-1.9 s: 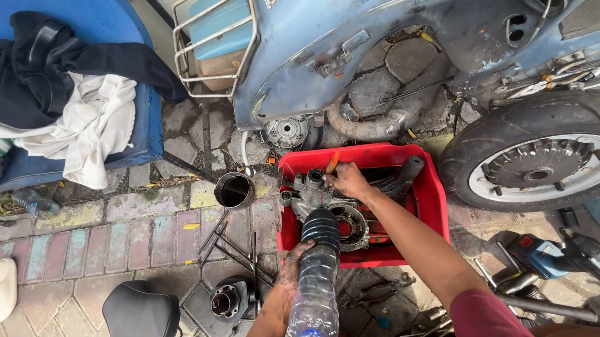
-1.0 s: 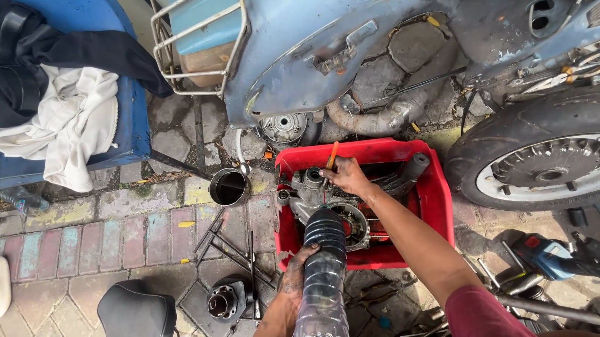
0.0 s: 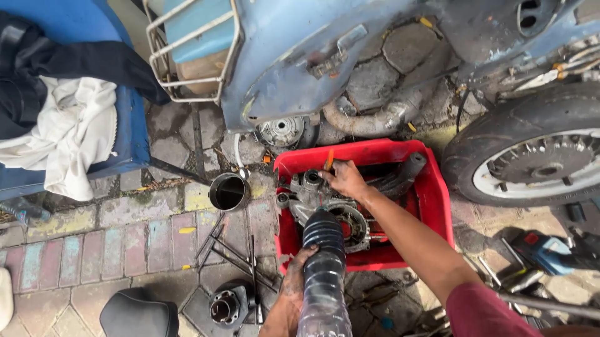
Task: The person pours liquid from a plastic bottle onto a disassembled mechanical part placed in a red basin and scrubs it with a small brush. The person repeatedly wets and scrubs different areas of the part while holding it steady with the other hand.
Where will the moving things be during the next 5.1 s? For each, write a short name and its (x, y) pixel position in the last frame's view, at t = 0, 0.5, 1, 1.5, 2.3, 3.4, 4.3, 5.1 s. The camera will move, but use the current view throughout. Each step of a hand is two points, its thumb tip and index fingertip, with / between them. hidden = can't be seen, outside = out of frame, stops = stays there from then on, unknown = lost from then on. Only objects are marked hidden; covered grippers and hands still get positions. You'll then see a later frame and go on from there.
clear plastic bottle: (323, 277) (323, 275) (323, 273) (321, 269) (317, 268) (311, 266) (318, 269) (320, 269)
small orange-handled brush: (327, 168) (327, 163) (326, 162) (330, 162) (315, 153) (317, 149) (327, 149) (325, 150)
left hand: (317, 245)/(321, 245) (317, 245)/(320, 245) (316, 241)/(322, 241) (313, 243)/(318, 243) (307, 238)/(313, 238) (299, 237)/(306, 236) (309, 240)/(312, 237) (307, 240)/(316, 237)
right hand: (318, 173)/(324, 173) (323, 168)/(327, 167) (319, 168)/(323, 169) (322, 169)/(324, 170) (311, 165)/(311, 160) (310, 156)/(312, 156) (320, 153)/(322, 152) (316, 156)/(315, 153)

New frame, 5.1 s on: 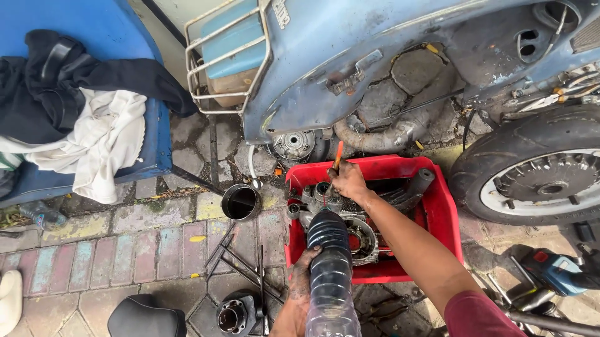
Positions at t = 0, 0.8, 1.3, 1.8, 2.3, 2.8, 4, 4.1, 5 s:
small orange-handled brush: (336, 164) (328, 163) (338, 160) (337, 165) (344, 161) (344, 164) (349, 168) (339, 180) (342, 177)
right hand: (327, 169)/(326, 166) (322, 169)/(324, 168) (332, 169)/(334, 169) (329, 173)/(327, 168) (338, 168)/(338, 168) (340, 169)/(343, 173) (342, 173)/(341, 172) (331, 185)/(335, 186) (333, 185)/(338, 187)

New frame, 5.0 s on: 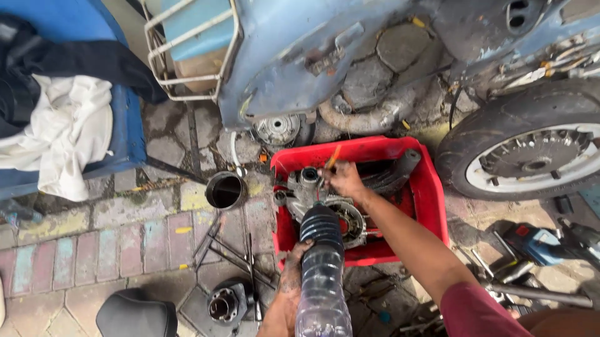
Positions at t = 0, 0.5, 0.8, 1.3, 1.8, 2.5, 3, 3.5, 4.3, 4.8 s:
clear plastic bottle: (322, 272) (324, 273) (322, 271) (325, 269) (326, 265) (326, 260) (328, 262) (325, 263) (328, 269) (329, 270)
small orange-handled brush: (329, 165) (324, 159) (323, 152) (339, 157) (344, 169) (333, 157) (336, 152) (328, 157) (327, 160) (338, 161)
left hand: (311, 245)/(318, 247) (313, 251)/(317, 254) (314, 244)/(317, 245) (315, 240)/(318, 239) (319, 236)/(321, 233) (317, 231)/(320, 228) (318, 232)/(321, 229) (316, 236)/(319, 237) (317, 241)/(320, 238) (320, 240)/(321, 239)
right hand: (320, 173)/(325, 175) (316, 168)/(321, 168) (316, 157)/(320, 159) (331, 159)/(334, 163) (337, 172)/(345, 180) (329, 159)/(333, 164) (329, 158)/(339, 167) (325, 166)/(327, 171) (326, 165)/(326, 168) (338, 175)/(333, 165)

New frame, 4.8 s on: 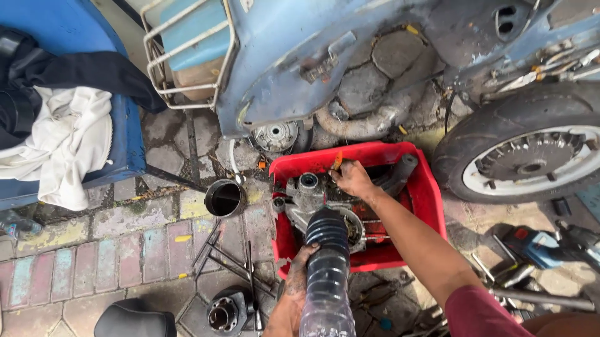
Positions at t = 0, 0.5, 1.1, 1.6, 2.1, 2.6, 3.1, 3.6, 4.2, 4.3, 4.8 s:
small orange-handled brush: (336, 167) (328, 169) (328, 171) (320, 164) (342, 171) (344, 179) (339, 181) (329, 185) (323, 161) (321, 166) (318, 167)
left hand: (317, 245)/(319, 244) (327, 239)/(325, 246) (326, 234)/(322, 246) (313, 249)/(318, 248) (322, 249)/(324, 252) (329, 234)/(327, 244) (320, 242)/(327, 246) (322, 237)/(327, 239) (316, 249)/(321, 249) stops
right hand: (336, 180)/(331, 171) (323, 176)/(329, 175) (321, 186)/(326, 186) (319, 171)/(318, 170) (334, 179)/(335, 180) (336, 180)/(336, 180) (333, 179)/(331, 177) (321, 188)/(323, 191) (316, 173)/(323, 173) (314, 177)/(321, 174) (313, 177)/(322, 179)

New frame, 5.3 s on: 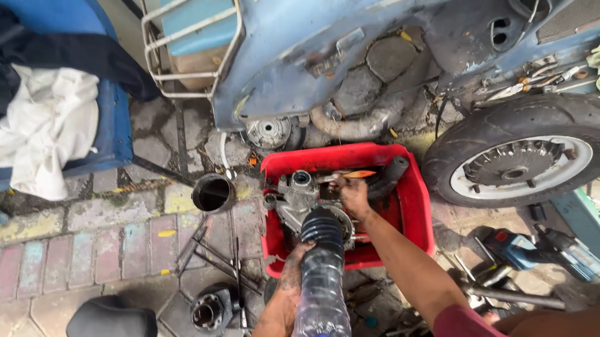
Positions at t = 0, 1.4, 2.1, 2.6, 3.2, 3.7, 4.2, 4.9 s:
clear plastic bottle: (322, 274) (326, 280) (329, 281) (331, 283) (329, 289) (327, 284) (328, 275) (329, 272)
small orange-handled brush: (345, 176) (338, 194) (337, 188) (341, 184) (335, 196) (341, 200) (337, 188) (336, 197)
left hand: (314, 243)/(319, 247) (321, 250)/(325, 255) (326, 249)/(329, 256) (326, 252)/(328, 258) (321, 256)/(323, 259) (318, 254)/(322, 258) (318, 249)/(322, 252) (323, 246)/(328, 249)
right hand: (335, 177)/(334, 177) (333, 197)/(334, 192) (333, 190)/(330, 189) (332, 188)/(329, 186) (331, 196)/(326, 191) (329, 195)/(327, 193) (329, 188)/(325, 185) (329, 194)/(326, 192)

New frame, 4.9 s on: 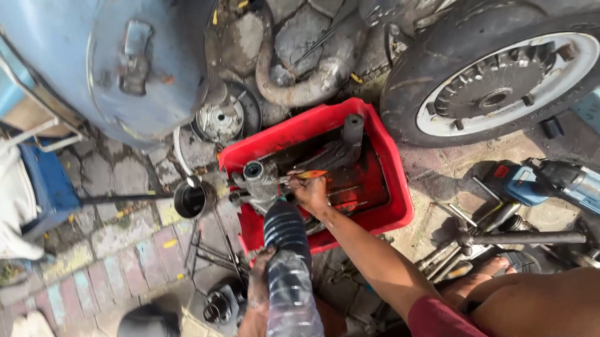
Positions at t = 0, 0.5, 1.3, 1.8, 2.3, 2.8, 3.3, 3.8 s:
clear plastic bottle: (289, 271) (291, 270) (290, 264) (291, 265) (292, 266) (295, 267) (294, 268) (294, 260)
small orange-handled brush: (302, 176) (288, 160) (300, 158) (301, 155) (299, 160) (298, 163) (304, 160) (299, 163)
right hand: (293, 175)/(289, 174) (282, 166)/(279, 165) (290, 166)/(288, 161) (288, 163)/(284, 162) (296, 160)/(293, 157) (291, 168)/(287, 171) stops

